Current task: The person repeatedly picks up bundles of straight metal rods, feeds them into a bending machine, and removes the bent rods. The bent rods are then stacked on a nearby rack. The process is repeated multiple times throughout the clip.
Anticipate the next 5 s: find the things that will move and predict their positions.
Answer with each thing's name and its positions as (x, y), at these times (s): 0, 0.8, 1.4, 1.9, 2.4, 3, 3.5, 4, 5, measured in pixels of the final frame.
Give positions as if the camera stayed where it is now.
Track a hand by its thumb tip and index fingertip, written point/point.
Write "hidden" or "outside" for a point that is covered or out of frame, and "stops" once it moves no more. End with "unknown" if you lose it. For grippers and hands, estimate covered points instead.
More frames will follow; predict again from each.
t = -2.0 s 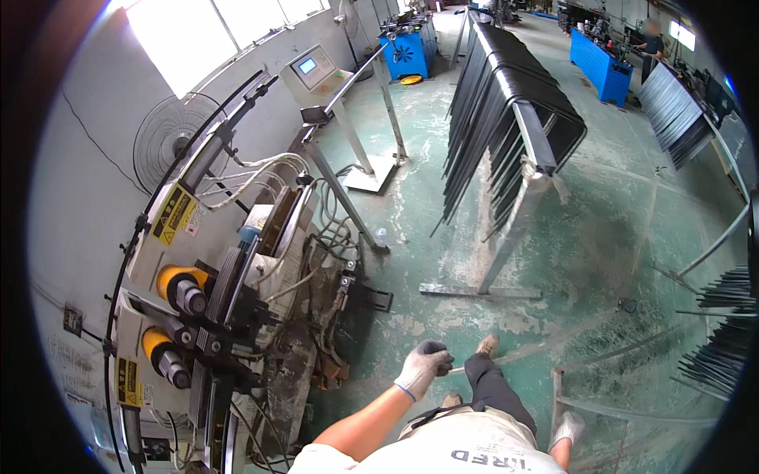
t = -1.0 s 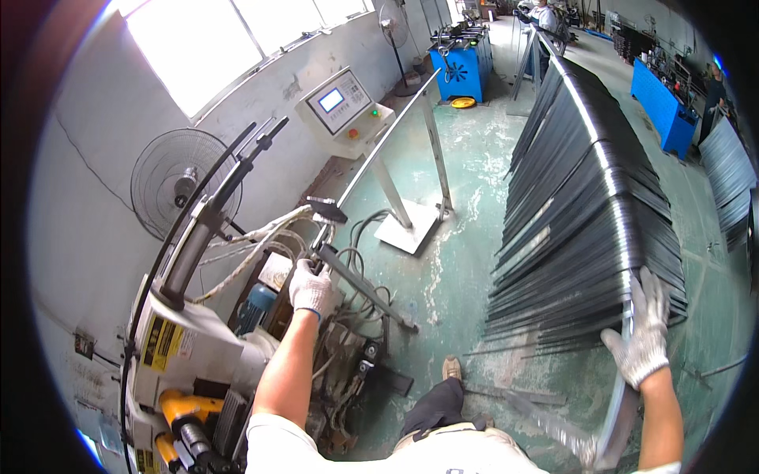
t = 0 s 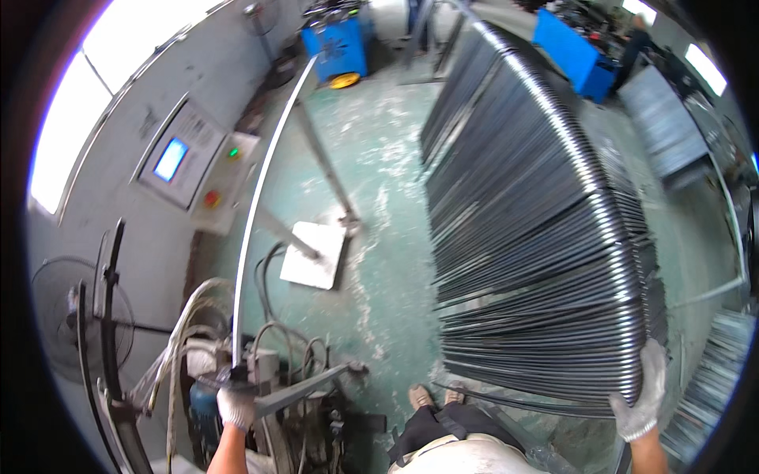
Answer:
bunch of bent black metal rods: (546, 243) (554, 214) (545, 162) (521, 121) (490, 77) (481, 53) (474, 41) (463, 43) (467, 51)
left hand: (247, 386)/(248, 382) (234, 378)/(230, 380) (237, 374)/(236, 373) (246, 385)/(234, 384) (233, 394)/(235, 390) (352, 336)/(339, 328) (259, 237)/(246, 244) (252, 243)/(243, 250) (343, 278)/(344, 268)
right hand: (614, 396)/(648, 349) (624, 339)/(636, 318) (605, 205)/(610, 194) (568, 111)/(569, 102) (523, 59)/(524, 55) (499, 32)/(502, 30) (490, 23)/(494, 24) (489, 24)/(496, 25) (394, 240)/(384, 235)

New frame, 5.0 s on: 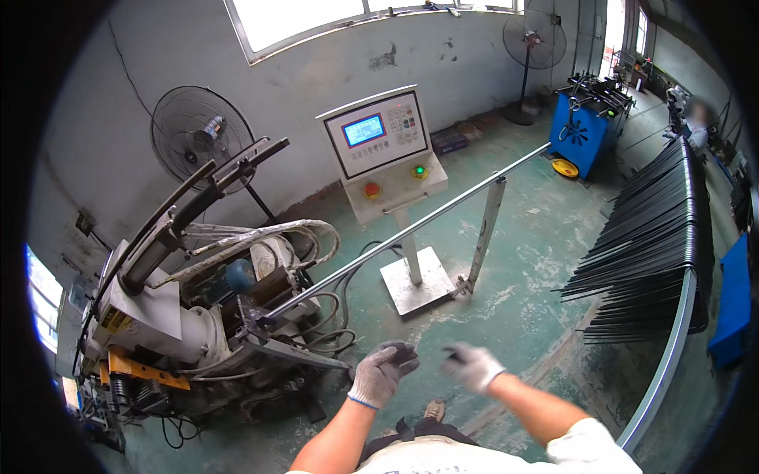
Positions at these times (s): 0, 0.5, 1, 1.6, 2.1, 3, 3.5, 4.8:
left hand: (390, 350)/(399, 345) (350, 405)/(362, 393) (336, 424)/(354, 413) (345, 428)/(359, 407) (349, 422)/(367, 400) (355, 430)/(370, 418) (363, 428)/(375, 412) (362, 419)/(373, 413)
right hand: (450, 362)/(451, 348) (389, 383)/(386, 386) (372, 395)/(373, 395) (365, 388)/(368, 389) (360, 395)/(359, 393) (358, 405)/(355, 398) (366, 407)/(365, 402) (336, 408)/(336, 396)

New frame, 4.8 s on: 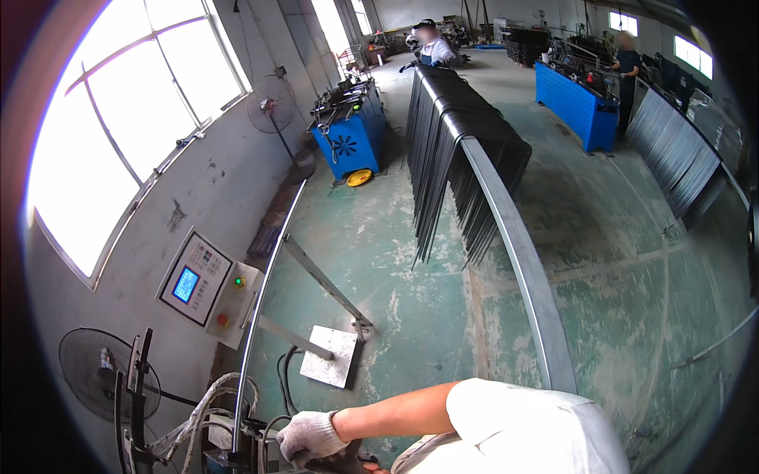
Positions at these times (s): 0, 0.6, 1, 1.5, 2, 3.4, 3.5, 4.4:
left hand: (339, 460)/(344, 451) (337, 463)/(330, 456) (332, 458)/(331, 454) (331, 456)/(333, 455) (339, 455)/(333, 451) (341, 448)/(329, 445) (341, 447)/(329, 445) (322, 438)/(313, 436)
right hand: (302, 462)/(295, 455) (309, 455)/(311, 449) outside/(314, 469) outside/(319, 473) (318, 461)/(317, 455) outside/(319, 473) outside (338, 470)/(321, 460)

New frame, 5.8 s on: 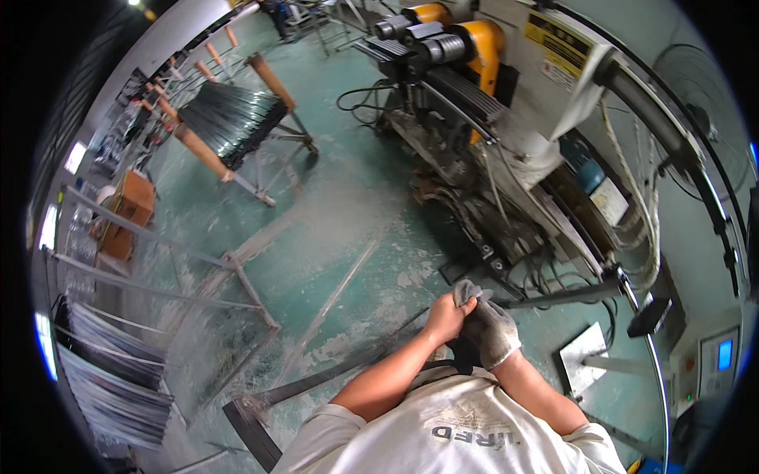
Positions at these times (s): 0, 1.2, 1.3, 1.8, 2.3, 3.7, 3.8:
left hand: (475, 298)/(471, 295) (305, 190)/(305, 200) (289, 186)/(287, 197) (226, 200)/(228, 206) (186, 199)/(197, 193) (146, 186)/(145, 187) (146, 184)/(145, 186)
right hand: (478, 300)/(470, 296) (302, 192)/(299, 199) (281, 184)/(279, 192) (220, 186)/(226, 198) (193, 200)/(189, 201) (145, 178)/(145, 180) (145, 177)/(145, 179)

